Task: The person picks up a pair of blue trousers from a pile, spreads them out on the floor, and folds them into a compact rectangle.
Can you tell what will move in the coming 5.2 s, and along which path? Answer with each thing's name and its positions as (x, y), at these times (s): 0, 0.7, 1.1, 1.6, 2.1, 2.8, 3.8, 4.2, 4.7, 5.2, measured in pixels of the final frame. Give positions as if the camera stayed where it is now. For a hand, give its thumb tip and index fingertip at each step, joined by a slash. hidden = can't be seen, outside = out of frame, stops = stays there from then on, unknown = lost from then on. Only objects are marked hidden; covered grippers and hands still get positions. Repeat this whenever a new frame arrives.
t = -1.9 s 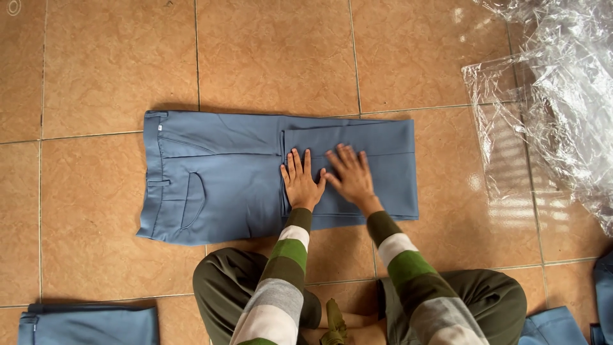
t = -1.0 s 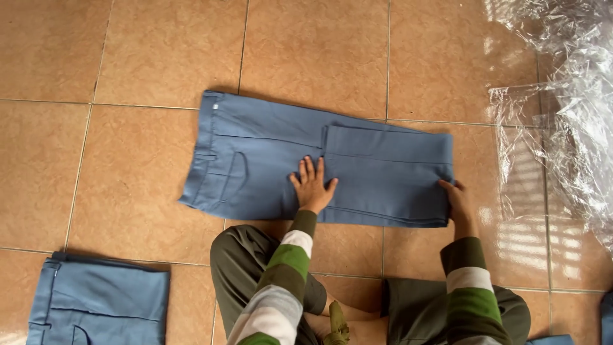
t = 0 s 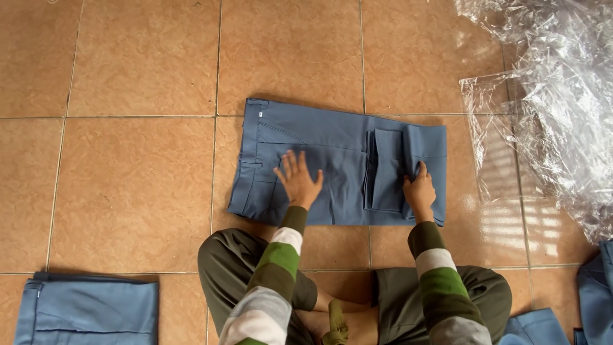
blue trousers: (337, 165) (352, 173) (337, 175) (325, 174) (320, 170) (320, 170) (320, 170) (321, 170) (329, 180) (333, 180)
left hand: (319, 171)/(301, 152) (330, 195)/(311, 168) (327, 166)/(323, 166) (291, 164)/(290, 160) (299, 169)/(281, 149) (311, 157)/(290, 137) (314, 168)/(308, 138) (287, 157)/(267, 140) (308, 149)/(305, 120) (332, 203)/(302, 182)
right hand: (407, 177)/(423, 163) (425, 173)/(438, 164) (353, 175)/(364, 160) (323, 191)/(333, 169) (335, 188)/(351, 167) (348, 166)/(370, 147) (311, 168)/(314, 143) (370, 149)/(394, 140) (370, 213)/(387, 231) (357, 170)/(385, 155)

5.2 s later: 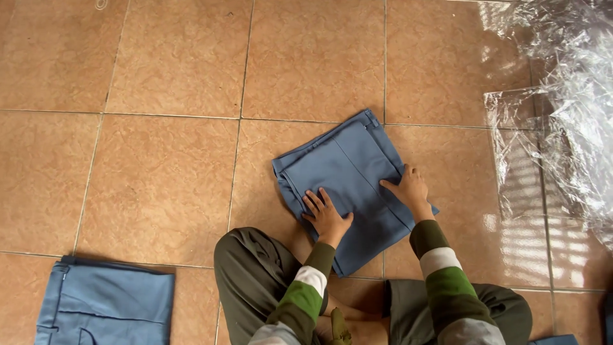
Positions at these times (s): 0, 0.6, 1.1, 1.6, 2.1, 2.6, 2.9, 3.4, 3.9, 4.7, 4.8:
blue trousers: (352, 190) (361, 172) (401, 178) (493, 140) (362, 171) (360, 174) stops
left hand: (351, 213)/(321, 190) (324, 173)/(314, 153) (345, 190)/(343, 180) (351, 189)/(352, 189) (325, 171)/(314, 168) (347, 195)/(334, 171) (315, 177)/(292, 165) (347, 174)/(340, 152) (346, 160)/(329, 137) (329, 167)/(310, 167) (329, 168)/(311, 168)
right hand: (377, 181)/(406, 167) (391, 179)/(405, 180) (443, 175)/(450, 170) (445, 152)/(464, 157) (308, 195)/(319, 177) (370, 198)/(380, 178) (404, 194)/(419, 176) (360, 170)/(367, 150) (374, 152)/(395, 133) (388, 177)/(404, 182) (387, 177)/(401, 178)

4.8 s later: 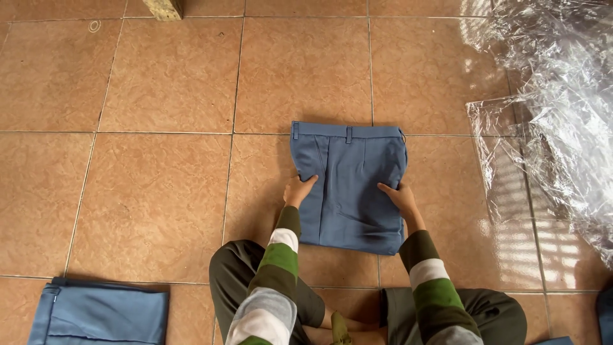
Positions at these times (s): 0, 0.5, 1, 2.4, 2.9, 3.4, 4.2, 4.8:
blue trousers: (349, 186) (358, 182) (318, 156) outside outside outside (117, 342) (117, 342)
left hand: (318, 177)/(301, 178) (325, 172)/(312, 176) (278, 157)/(271, 162) outside outside outside outside (136, 333)/outside
right hand: (374, 184)/(389, 185) (391, 176)/(404, 175) (358, 146)/(373, 140) (131, 314)/(128, 286) (178, 289)/(182, 267) (172, 306)/(188, 285) (155, 326)/(138, 312) (169, 303)/(158, 275)

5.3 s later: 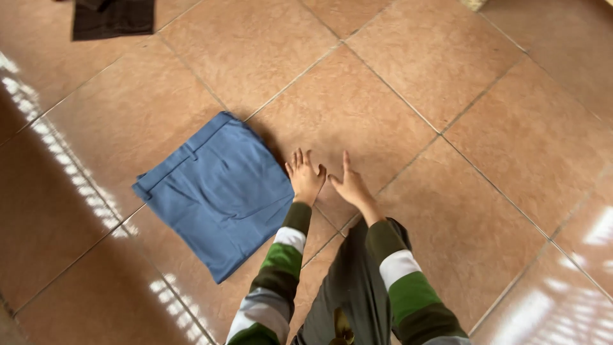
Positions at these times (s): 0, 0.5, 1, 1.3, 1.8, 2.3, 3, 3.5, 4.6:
left hand: (321, 169)/(310, 151) (436, 186)/(432, 169) (511, 277)/(509, 260) (538, 332)/(540, 309) outside outside outside outside outside/(598, 328)
right hand: (330, 179)/(347, 151) (447, 209)/(466, 196) (522, 308)/(545, 304) outside outside outside outside outside outside

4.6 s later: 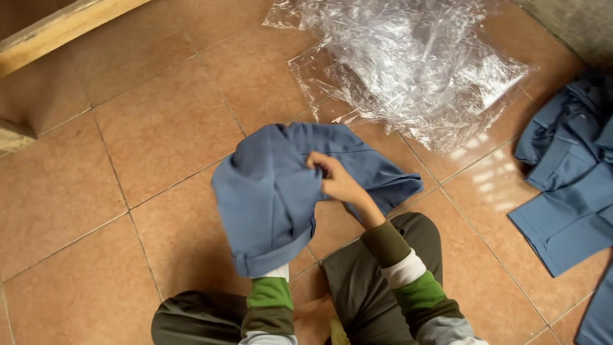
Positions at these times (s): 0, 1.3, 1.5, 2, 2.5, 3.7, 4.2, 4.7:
blue trousers: (292, 187) (244, 207) (235, 211) (259, 199) (250, 216) (232, 231) (237, 233) (227, 238)
left hand: (301, 205)/(282, 183) (176, 222)/(168, 213) (161, 223)/(151, 217) (167, 213)/(153, 213) (199, 207)/(198, 202) (188, 217)/(192, 223) (177, 220)/(185, 218) (176, 204)/(161, 191)
right hand: (317, 187)/(316, 174) (203, 232)/(213, 165) (210, 207)/(205, 198) (244, 170)/(238, 159) (209, 208)/(213, 211) (189, 205)/(179, 202) (187, 214)/(183, 206) (191, 211)/(185, 196)

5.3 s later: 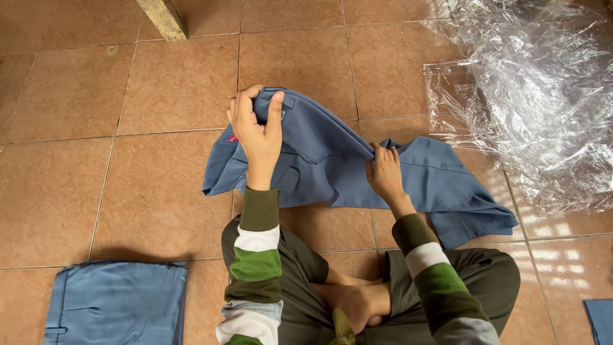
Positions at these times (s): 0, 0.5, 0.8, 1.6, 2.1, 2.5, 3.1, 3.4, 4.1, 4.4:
blue trousers: (345, 168) (354, 166) (345, 157) (340, 173) (318, 163) (307, 159) (300, 166) stops
left hand: (282, 92)/(269, 88) (246, 99)/(243, 108) (224, 85)/(218, 96) (324, 150)/(326, 141) (278, 128)/(274, 125) (335, 156)/(349, 144) (317, 158)/(319, 158) (321, 166)/(314, 161) (303, 176)/(302, 172) (298, 175)/(296, 173)
right hand: (368, 160)/(372, 145) (406, 142)/(410, 145) (391, 132)/(398, 132) (337, 151)/(334, 143) (360, 156)/(365, 151) (340, 155)/(343, 151) (354, 189)/(363, 169) (382, 180)/(392, 167) (400, 192)/(412, 180) (412, 176)/(414, 165)

